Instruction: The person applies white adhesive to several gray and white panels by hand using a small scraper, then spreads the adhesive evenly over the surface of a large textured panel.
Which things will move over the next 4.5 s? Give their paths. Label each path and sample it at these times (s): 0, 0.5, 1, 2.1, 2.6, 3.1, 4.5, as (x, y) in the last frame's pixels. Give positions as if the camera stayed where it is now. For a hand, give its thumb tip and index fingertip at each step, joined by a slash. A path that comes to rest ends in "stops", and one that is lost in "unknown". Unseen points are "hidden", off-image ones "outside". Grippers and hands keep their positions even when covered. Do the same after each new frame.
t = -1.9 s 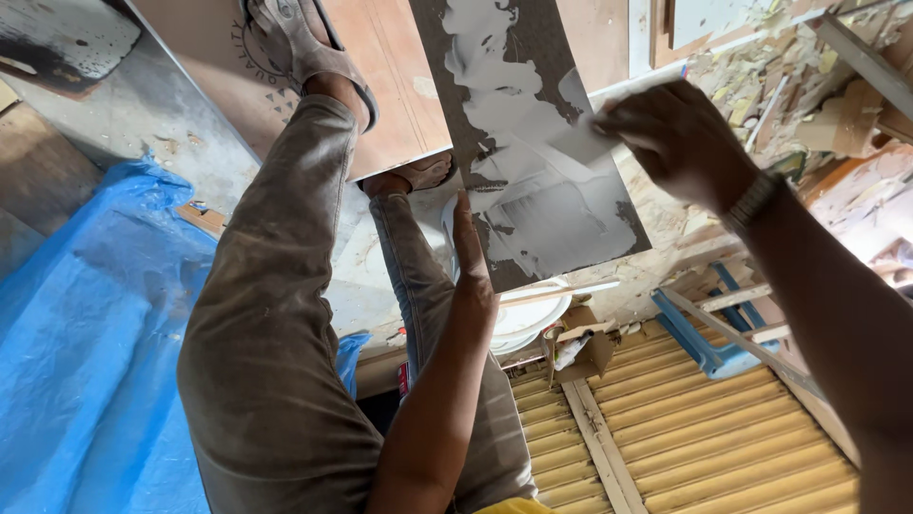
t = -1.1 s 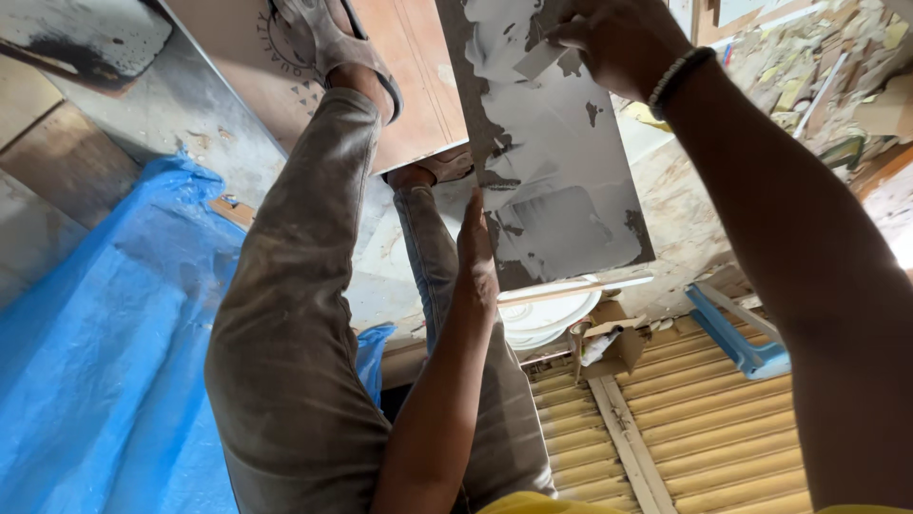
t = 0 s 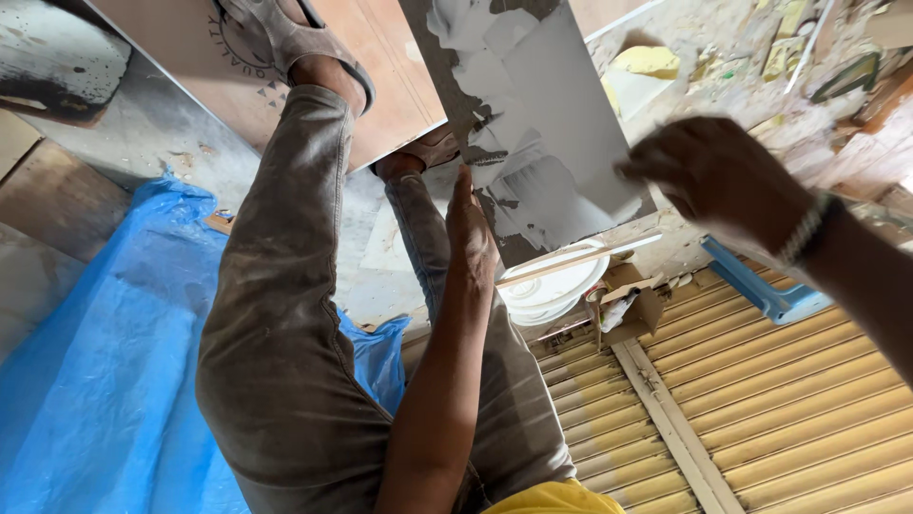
small flat white scraper: (611, 188) (557, 126) (565, 222) (585, 268) (572, 179) (488, 69) (517, 166)
long gray laminate strip: (528, 121) (523, 110) (551, 109) (563, 101) (562, 114) (525, 105) outside
left hand: (463, 170)/(475, 162) (479, 167)/(492, 162) (488, 154)/(503, 150) (458, 157)/(524, 134) (447, 160)/(521, 143) (448, 158)/(524, 127) (423, 100)/(414, 123)
right hand: (654, 182)/(622, 166) (605, 138)/(576, 121) (605, 224)/(577, 197) (626, 276)/(602, 246) (610, 198)/(588, 172) (531, 87)/(511, 67) (512, 173)/(510, 164)

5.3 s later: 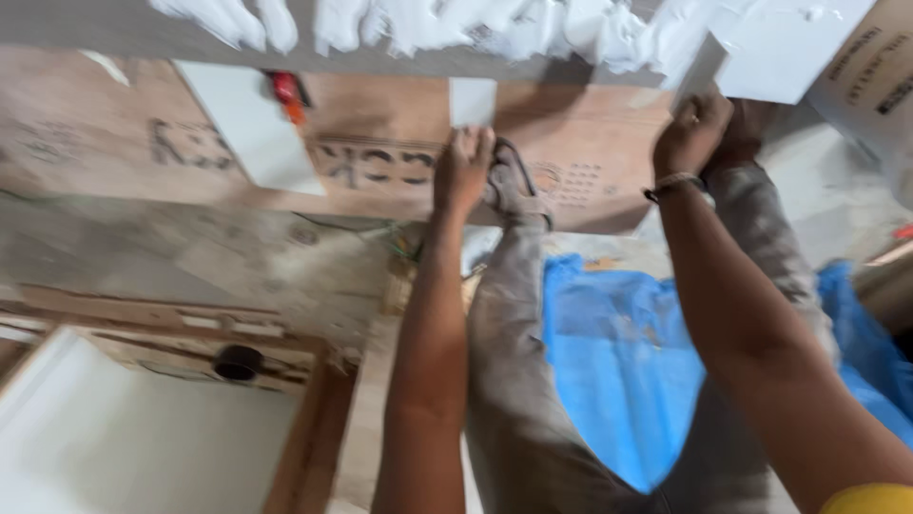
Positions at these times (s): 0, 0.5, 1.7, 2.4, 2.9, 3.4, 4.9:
small flat white scraper: (700, 71) (694, 79) (555, 36) (757, 29) outside outside outside
long gray laminate strip: (428, 36) (428, 36) (428, 36) (465, 21) (444, 9) (450, 3) outside
left hand: (496, 136)/(481, 135) (500, 195)/(488, 189) outside outside outside outside outside
right hand: (692, 93)/(693, 86) (676, 101)/(675, 101) (531, 66)/(565, 44) (742, 50)/(777, 25) (716, 6)/outside (583, 12)/outside (664, 30)/(711, 2)

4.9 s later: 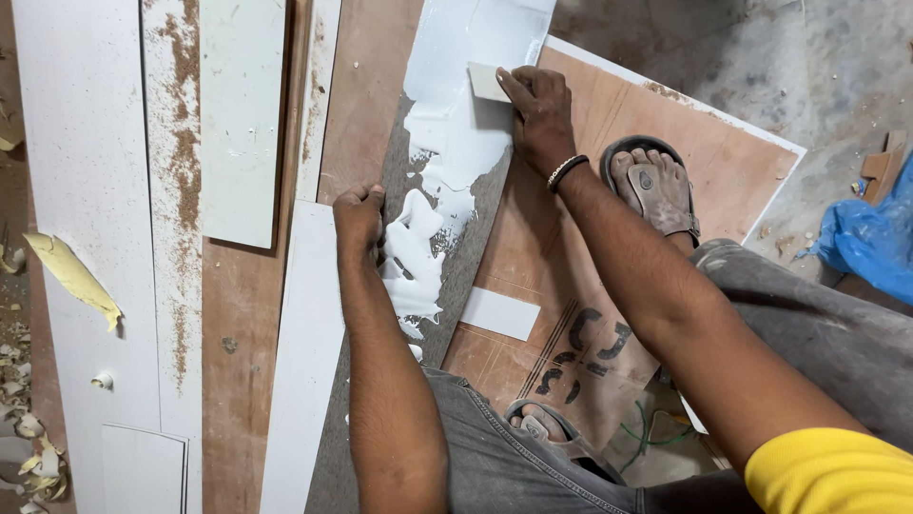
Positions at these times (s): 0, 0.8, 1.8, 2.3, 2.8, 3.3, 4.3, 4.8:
small flat white scraper: (489, 81) (526, 28) (378, 136) (434, 143) (471, 194) (461, 122) (391, 70) (418, 61)
long gray laminate strip: (421, 264) (414, 245) (428, 260) (418, 275) (411, 261) (409, 266) (415, 273) (414, 278)
left hand: (378, 186)/(386, 186) (367, 172)/(376, 171) (385, 178)/(387, 165) (379, 234)/(379, 233) (365, 215)/(366, 216) (365, 221)/(368, 222) (376, 221)/(375, 220) (375, 220)/(373, 220)
right hand: (517, 114)/(499, 77) (561, 50)/(538, 9) (420, 161)/(401, 124) (461, 174)/(443, 133) (492, 203)/(473, 172) (482, 131)/(470, 105) (417, 95)/(405, 60) (440, 95)/(427, 63)

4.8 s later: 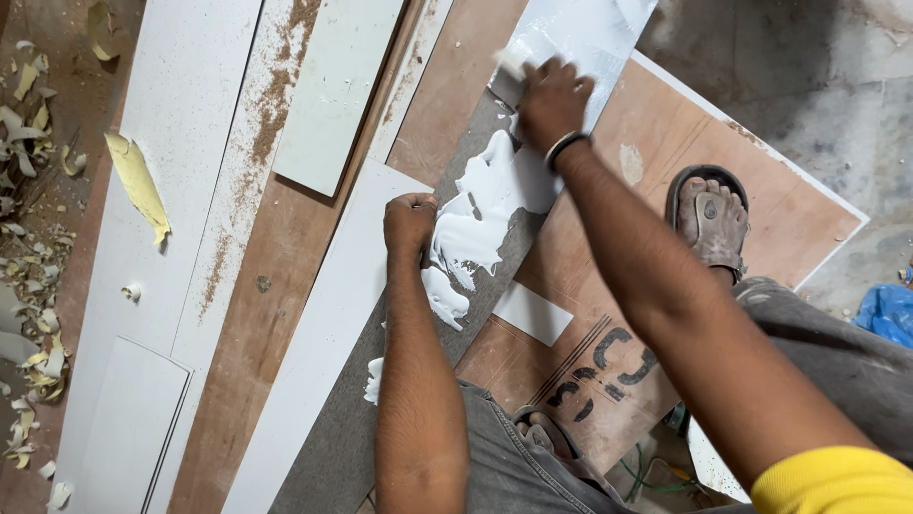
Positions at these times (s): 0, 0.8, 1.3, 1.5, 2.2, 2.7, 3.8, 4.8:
small flat white scraper: (515, 59) (536, 208) (516, 82) (442, 133) (478, 274) (549, 41) (481, 280) (503, 251)
long gray laminate strip: (456, 264) (459, 251) (452, 270) (447, 278) (442, 271) (436, 289) stops
left hand: (433, 200)/(430, 201) (434, 204)/(431, 213) (412, 258)/(410, 255) (412, 255)/(411, 253) (410, 226)/(411, 234) (391, 281)/(392, 282) (398, 254)/(398, 261) (386, 257)/(389, 268)
right hand: (528, 94)/(523, 63) (549, 227)/(544, 197) (526, 113)/(522, 80) (472, 150)/(460, 122) (504, 289)/(489, 262) (561, 56)/(553, 31) (506, 284)/(488, 263) (525, 271)/(515, 242)

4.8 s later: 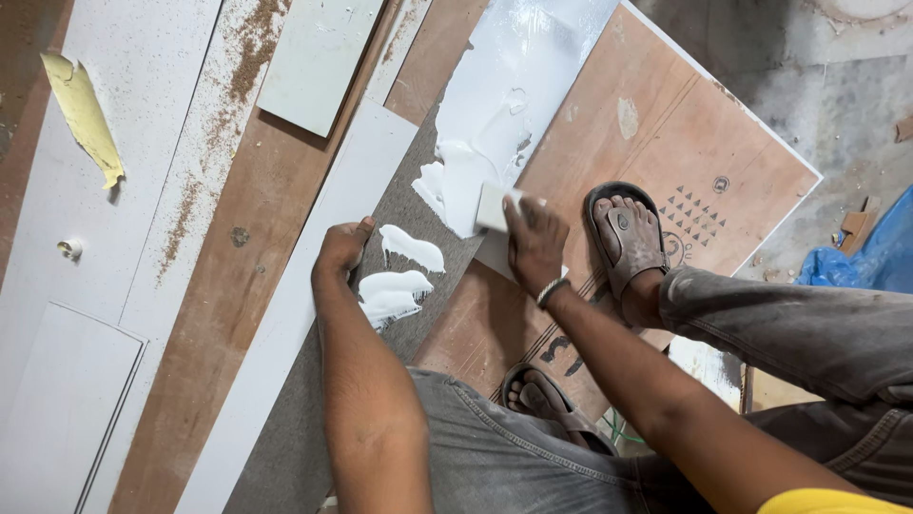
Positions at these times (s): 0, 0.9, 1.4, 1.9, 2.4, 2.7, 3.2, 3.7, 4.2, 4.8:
small flat white scraper: (496, 207) (499, 161) (460, 272) (521, 29) (401, 145) (459, 273) (519, 63) (415, 137) (428, 283) (529, 77)
long gray laminate strip: (414, 254) (416, 255) (415, 257) (421, 255) (417, 265) (416, 251) (412, 268) (404, 284) stops
left hand: (370, 218)/(371, 232) (379, 211)/(376, 222) (380, 211)/(379, 224) (386, 216)/(382, 229) (382, 219)/(379, 233) (384, 212)/(380, 225) (352, 280)/(350, 280) (356, 282)/(355, 283) (349, 268)/(349, 272) (352, 266)/(352, 270)
right hand: (517, 228)/(509, 197) (517, 186)/(512, 152) (481, 286)/(470, 252) (529, 56)/(528, 25) (425, 173)/(415, 141) (481, 296)/(467, 261) (528, 87)/(524, 68) (436, 153)/(427, 125) (453, 300)/(438, 270) (536, 97)/(538, 66)

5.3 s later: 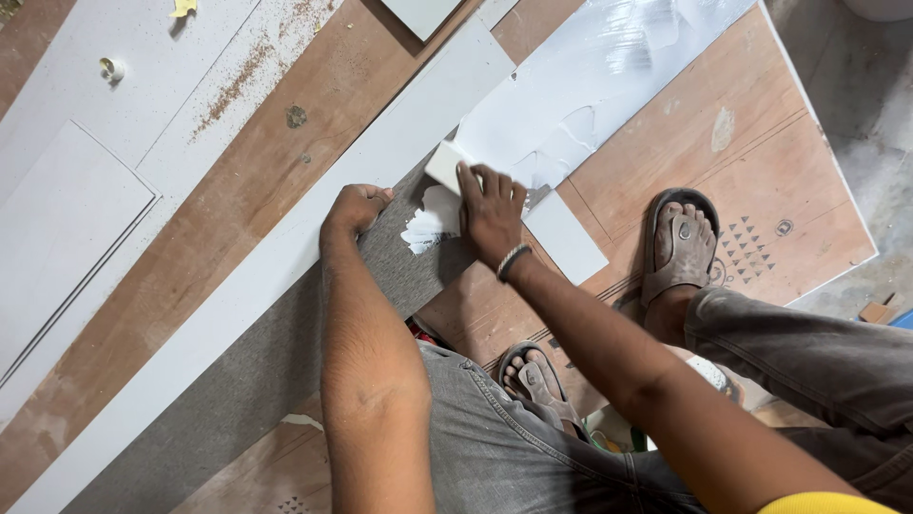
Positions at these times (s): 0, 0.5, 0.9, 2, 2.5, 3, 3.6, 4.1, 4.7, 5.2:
small flat white scraper: (449, 167) (445, 296) (607, 96) (580, 49) (539, 52) (506, 105) (703, 121) (610, 216) (514, 212) (564, 246)
long gray laminate strip: (421, 236) (419, 235) (418, 238) (432, 240) (428, 244) (431, 232) (405, 260) stops
left hand: (393, 193)/(387, 200) (391, 193)/(386, 198) (390, 190)/(384, 198) (404, 212)/(398, 195) (410, 214)/(405, 202) (405, 209)/(402, 195) (530, 395)/(508, 381) outside outside outside
right hand: (470, 200)/(467, 164) (471, 299)/(461, 280) (618, 122)/(622, 87) (597, 17)/outside (553, 33)/(560, 38) (512, 81)/(493, 88) (728, 122)/(693, 112) (626, 244)/(605, 232) (543, 205)/(511, 182) (575, 292)/(563, 232)

